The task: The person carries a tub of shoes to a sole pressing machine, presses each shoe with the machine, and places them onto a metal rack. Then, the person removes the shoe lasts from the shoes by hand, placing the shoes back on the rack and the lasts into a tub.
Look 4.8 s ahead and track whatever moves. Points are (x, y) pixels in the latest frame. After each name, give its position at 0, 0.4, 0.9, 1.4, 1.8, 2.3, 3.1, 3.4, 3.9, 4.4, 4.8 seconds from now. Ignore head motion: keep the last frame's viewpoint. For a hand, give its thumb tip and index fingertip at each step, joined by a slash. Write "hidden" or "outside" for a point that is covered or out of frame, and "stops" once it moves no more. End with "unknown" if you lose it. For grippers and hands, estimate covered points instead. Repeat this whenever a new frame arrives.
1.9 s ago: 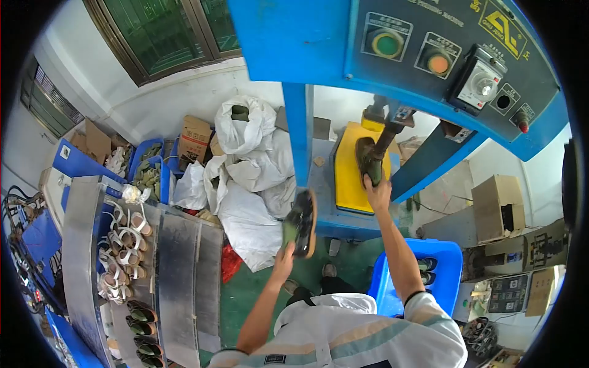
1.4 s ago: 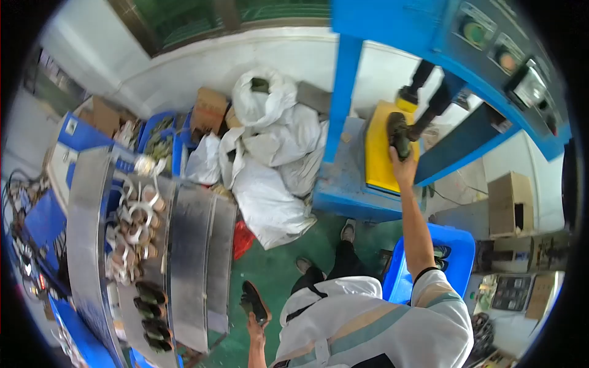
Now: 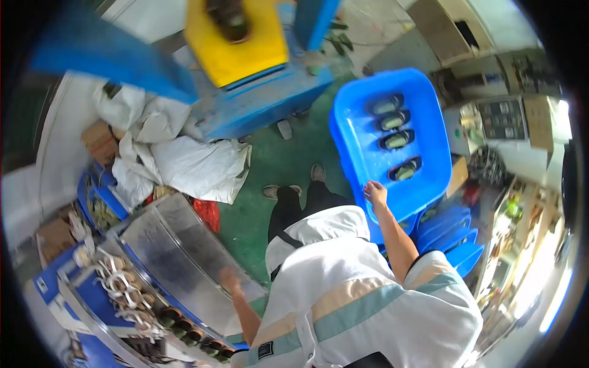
black shoe with tan sole: (228, 18) (228, 18) (231, 17) (214, 188) (236, 284) (221, 306) (241, 365) (233, 360) hidden hidden hidden
black shoe with tan sole: (405, 169) (408, 167) (423, 176) (260, 50) (221, 20) (225, 24) stops
black shoe with tan sole: (398, 140) (398, 140) (398, 140) (398, 140) (398, 140) (398, 140) (398, 140) (398, 140) (398, 140) (394, 141) (403, 160)
left hand: (228, 270)/(221, 269) (225, 230)/(224, 230) (241, 26)/(218, 35) (218, 213)/(225, 205) (240, 292)/(244, 286) (237, 307)/(235, 299) (243, 367)/(248, 361) (230, 361)/(232, 362) (229, 350)/(229, 352) (223, 289)/(223, 285) (233, 52)/(208, 54)
right hand: (365, 181)/(366, 181) (392, 168)/(393, 170) (420, 185)/(415, 183) (270, 69)/(282, 61) (222, 37)/(237, 22) (271, 55)/(278, 36) (271, 208)/(271, 202) (282, 244)/(282, 239) (350, 218)/(352, 212) (378, 137)/(378, 145) (406, 165)/(399, 165)

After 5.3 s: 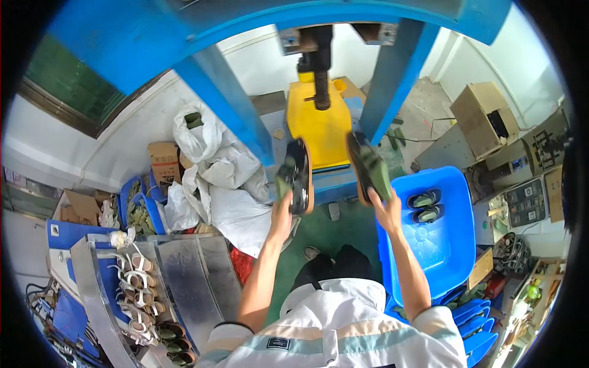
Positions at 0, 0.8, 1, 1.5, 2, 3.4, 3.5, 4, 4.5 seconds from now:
black shoe with tan sole: (296, 177) (253, 306) (251, 303) (216, 364) outside hidden hidden (165, 362) (165, 362)
black shoe with tan sole: (369, 168) (311, 106) (312, 105) (312, 105) hidden (325, 107) (319, 109) (282, 256) (264, 328)
black shoe with tan sole: (427, 214) (427, 214) hidden hidden hidden (437, 228) (442, 227) (330, 132) (301, 110)
left hand: (288, 192)/(294, 187) (253, 315)/(258, 311) (256, 314)/(261, 309) outside/(231, 364) outside (332, 115)/(312, 115) (324, 116)/(308, 118) (280, 272)/(282, 268) (265, 336)/(270, 335)
right hand: (373, 192)/(378, 184) (321, 129)/(334, 119) (336, 157)/(339, 146) (295, 284)/(294, 282) (287, 303)/(286, 300) (435, 235)/(430, 236) (437, 242)/(434, 240) (336, 148)/(343, 142) (307, 124)/(321, 113)

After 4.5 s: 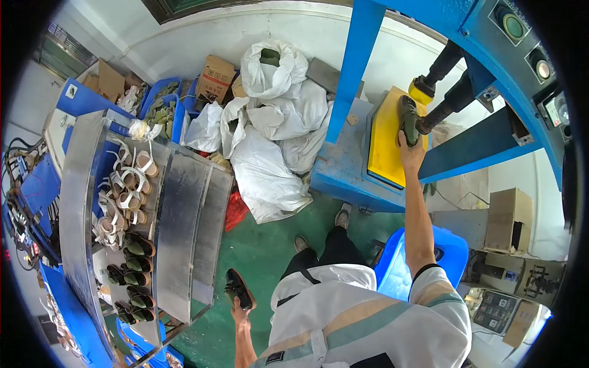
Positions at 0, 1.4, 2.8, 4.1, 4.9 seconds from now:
black shoe with tan sole: (239, 289) (118, 284) hidden (119, 289) (119, 289)
black shoe with tan sole: (409, 120) hidden (420, 135) (247, 257) (268, 303)
black shoe with tan sole: (429, 252) (429, 252) (427, 269) (403, 124) (403, 124)
green plastic shoe last: hidden hidden (429, 280) (405, 131) (405, 131)
left hand: (236, 297)/(238, 297) (123, 287)/(120, 291) (406, 134)/(390, 124) (239, 269)/(247, 270) (263, 284)/(266, 289)
right hand: (402, 133)/(415, 132) (280, 291)/(282, 287) (423, 280)/(419, 275) (401, 187)/(408, 179) (385, 227)/(386, 217)

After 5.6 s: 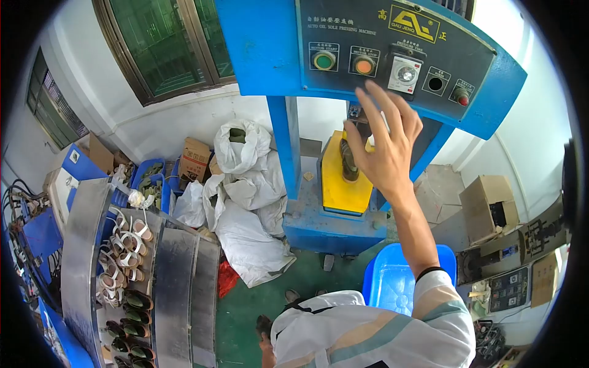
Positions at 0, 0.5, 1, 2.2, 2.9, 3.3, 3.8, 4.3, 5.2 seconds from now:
black shoe with tan sole: (264, 327) (270, 343) (271, 343) outside stops
black shoe with tan sole: (349, 158) (349, 158) (349, 158) (291, 270) (215, 326) (220, 315) (238, 338) outside outside
green plastic shoe last: (350, 165) (350, 165) (350, 165) (293, 275) (218, 322) (218, 314) (234, 338) outside outside
bent metal hook rod: hidden hidden hidden hidden hidden hidden hidden (245, 302) outside
left hand: (263, 325)/(267, 333) (267, 341)/(275, 346) (269, 347)/(277, 351) outside (226, 338)/(215, 316) (233, 324)/(212, 313) (253, 342)/(229, 339) outside outside
right hand: (360, 124)/(367, 94) (346, 107)/(351, 78) (348, 166)/(350, 152) (297, 284)/(300, 278) (221, 327)/(233, 326) (284, 213)/(286, 209) (265, 235)/(265, 232) (251, 298)/(254, 295) outside

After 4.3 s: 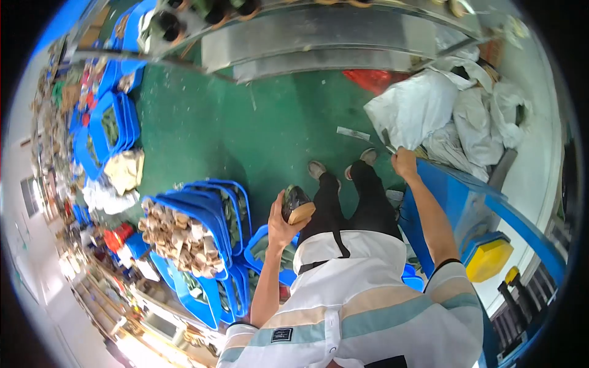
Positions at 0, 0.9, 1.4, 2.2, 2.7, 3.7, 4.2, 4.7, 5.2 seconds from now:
black shoe with tan sole: (296, 206) (266, 214) (269, 199) (356, 198) (352, 177) (347, 179) (346, 185) (348, 185) (339, 195)
green plastic shoe last: (291, 196) (259, 201) (263, 188) (359, 189) (354, 170) (347, 169) (345, 175) (348, 173) (336, 186)
bent metal hook rod: (385, 141) (297, 157) (305, 149) (329, 149) stops
left hand: (309, 219)/(285, 191) (267, 224)/(263, 200) (269, 209)/(270, 179) (342, 159)/(344, 169) (333, 167)/(338, 170) (334, 171)/(339, 178) (337, 181)/(336, 183) (336, 171)/(337, 180) (338, 180)/(334, 181)
right hand: (395, 154)/(399, 156) (278, 198)/(268, 187) (306, 171)/(305, 154) (379, 213)/(372, 186) (375, 191)/(368, 167) (360, 192)/(360, 165) (353, 193)/(361, 169) (354, 195)/(366, 172) (356, 209)/(370, 185)

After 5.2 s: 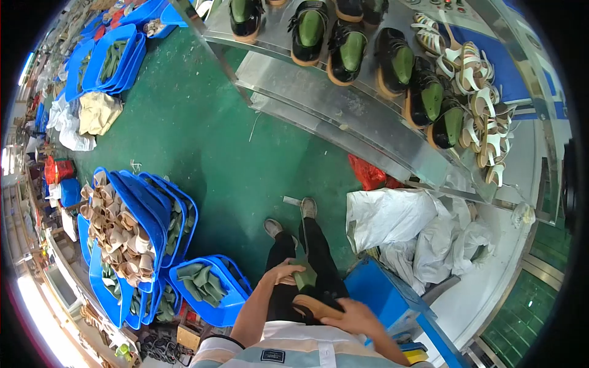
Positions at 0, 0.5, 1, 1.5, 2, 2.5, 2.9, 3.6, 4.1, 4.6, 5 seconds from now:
black shoe with tan sole: (319, 305) (339, 118) (341, 93) (338, 89) stops
black shoe with tan sole: (346, 52) (346, 52) (346, 52) (346, 52) (346, 52) (377, 92) (347, 209) (322, 279) (318, 273) (313, 277) (317, 280)
green plastic shoe last: (303, 274) (261, 271) (236, 339) (275, 353) (267, 348) hidden hidden hidden hidden hidden hidden
left hand: (307, 270)/(299, 264) (255, 272)/(249, 272) (243, 351)/(242, 350) (275, 354)/(281, 353) (243, 346)/(242, 349) (252, 243)/(237, 228) (340, 242)/(326, 207) (297, 264)/(313, 267) (302, 260)/(308, 260) (305, 262)/(302, 263) (307, 262)/(301, 266)
right hand: (325, 316)/(341, 296) (347, 129)/(343, 120) (350, 124)/(344, 109) (327, 228)/(325, 219) (340, 102)/(356, 85) (399, 99)/(401, 92) (361, 224)/(355, 203) (328, 291)/(329, 264) (323, 286)/(325, 258) (321, 289)/(325, 262) (322, 292)/(327, 265)

